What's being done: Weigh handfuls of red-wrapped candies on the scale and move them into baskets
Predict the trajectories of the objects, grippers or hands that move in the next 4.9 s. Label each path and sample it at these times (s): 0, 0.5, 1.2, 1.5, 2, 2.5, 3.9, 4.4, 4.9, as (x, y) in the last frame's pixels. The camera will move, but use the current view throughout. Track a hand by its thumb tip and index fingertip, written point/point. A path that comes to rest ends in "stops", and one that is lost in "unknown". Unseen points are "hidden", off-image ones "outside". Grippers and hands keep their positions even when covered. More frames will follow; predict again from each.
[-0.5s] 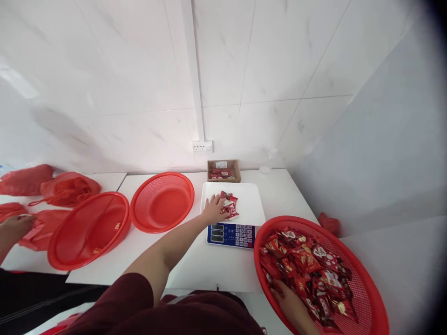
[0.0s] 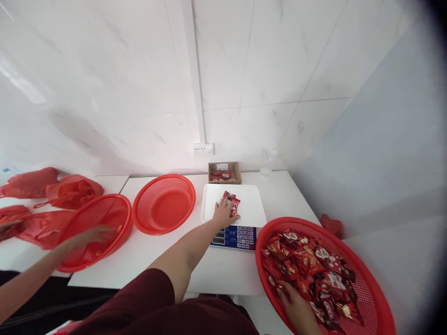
red packet with white lettering: (233, 209) (232, 204) (195, 203) (180, 202) stops
red patterned candy packet: (227, 201) (203, 207) (170, 214) (157, 218) stops
small dark red candy: (227, 195) (161, 210) stops
small red candy: (236, 201) (233, 201) (233, 201) (231, 201) (226, 196) hidden hidden hidden hidden
left hand: (239, 217)/(233, 201) (236, 212)/(231, 202) (187, 195)/(181, 187) (229, 205)/(228, 192) (228, 202)/(227, 198) (178, 197)/(176, 192) (187, 220)/(189, 207) (230, 243)/(237, 234) (243, 255)/(249, 245)

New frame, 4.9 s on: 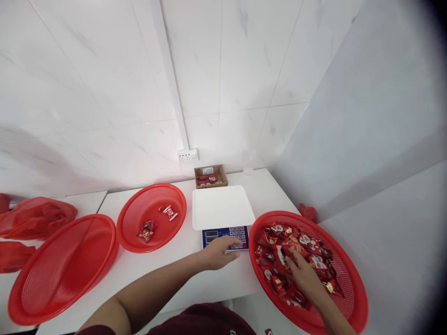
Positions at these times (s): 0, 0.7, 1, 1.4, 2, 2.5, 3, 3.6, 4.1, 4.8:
red, white and gold snack packet: hidden (225, 247) (188, 218) (152, 223) (155, 239) stops
red candy with white circle: hidden hidden hidden hidden hidden (260, 251) (252, 247) (218, 210) stops
square red packet with gold print: hidden hidden hidden hidden hidden hidden hidden hidden (297, 237) (229, 206)
left hand: (240, 258)/(244, 247) (223, 247)/(219, 247) (186, 220)/(182, 220) (154, 219)/(148, 215) (221, 253)/(224, 244) (252, 260)/(258, 255) (256, 241)/(253, 237) (227, 228)/(226, 226) (229, 255)/(228, 253) (213, 271)/(214, 265)

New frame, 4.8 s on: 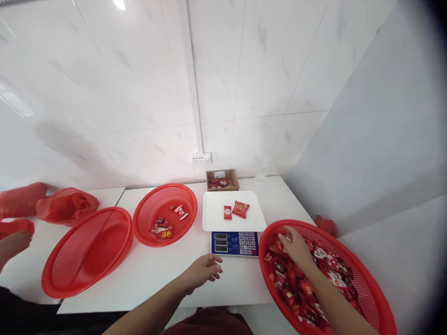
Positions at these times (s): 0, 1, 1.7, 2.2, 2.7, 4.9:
red and gold snack packet: hidden (287, 233) (253, 215) stops
left hand: (221, 269)/(222, 263) (231, 274)/(233, 267) (234, 263)/(236, 258) (239, 266)/(240, 262) (232, 253)/(232, 249) (234, 251)/(232, 241)
right hand: (278, 232)/(279, 224) (277, 230)/(280, 230) (277, 260)/(273, 245) (275, 251)/(272, 243) (277, 239)/(276, 238) (287, 267)/(281, 265)

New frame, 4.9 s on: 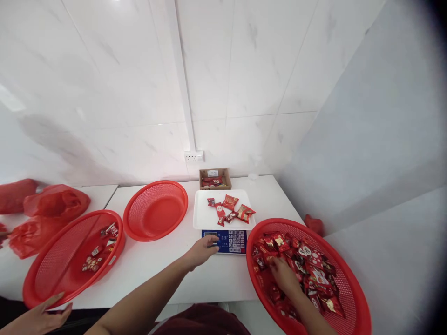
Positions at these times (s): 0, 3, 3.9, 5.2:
left hand: (219, 249)/(219, 239) (216, 246)/(215, 243) (208, 280)/(207, 273) (212, 269)/(215, 265)
right hand: (273, 265)/(268, 263) (257, 288)/(256, 273) (237, 217)/(238, 211) unknown

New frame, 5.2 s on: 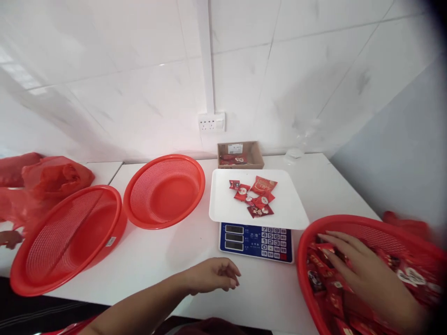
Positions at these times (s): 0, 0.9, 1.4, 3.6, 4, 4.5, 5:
small dark wrapped candy: (234, 184) (234, 184) (234, 184) (235, 188) (187, 188) (157, 197) (157, 197)
few small red candies: (259, 205) (259, 205) (259, 205) (259, 205) (259, 205) (235, 204) (176, 195)
left hand: (238, 286)/(241, 278) (239, 322)/(239, 297) (241, 292)/(243, 279) (241, 188)/(236, 186) (192, 189)/(192, 187) (172, 224)/(177, 211) (176, 235)/(186, 222)

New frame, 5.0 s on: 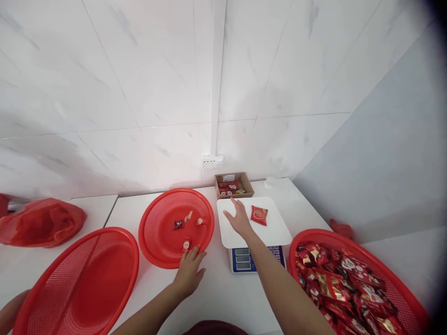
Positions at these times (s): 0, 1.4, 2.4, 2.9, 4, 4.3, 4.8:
red and yellow cracker packet: hidden hidden (330, 302) (321, 297) (227, 278) (238, 234) (239, 228)
handful of red candies: hidden hidden hidden hidden (318, 269) (287, 259) (266, 322)
left hand: (199, 269)/(205, 254) (231, 281)/(235, 265) (371, 326)/(344, 298) (379, 319)/(345, 293) (228, 280)/(228, 277) (234, 247)/(233, 242) (254, 296)/(254, 294)
right hand: (226, 213)/(230, 201) (303, 282)/(296, 266) (388, 325)/(377, 305) (370, 305)/(354, 293) (310, 267)/(309, 261) (279, 257)/(279, 250) (261, 326)/(251, 305)

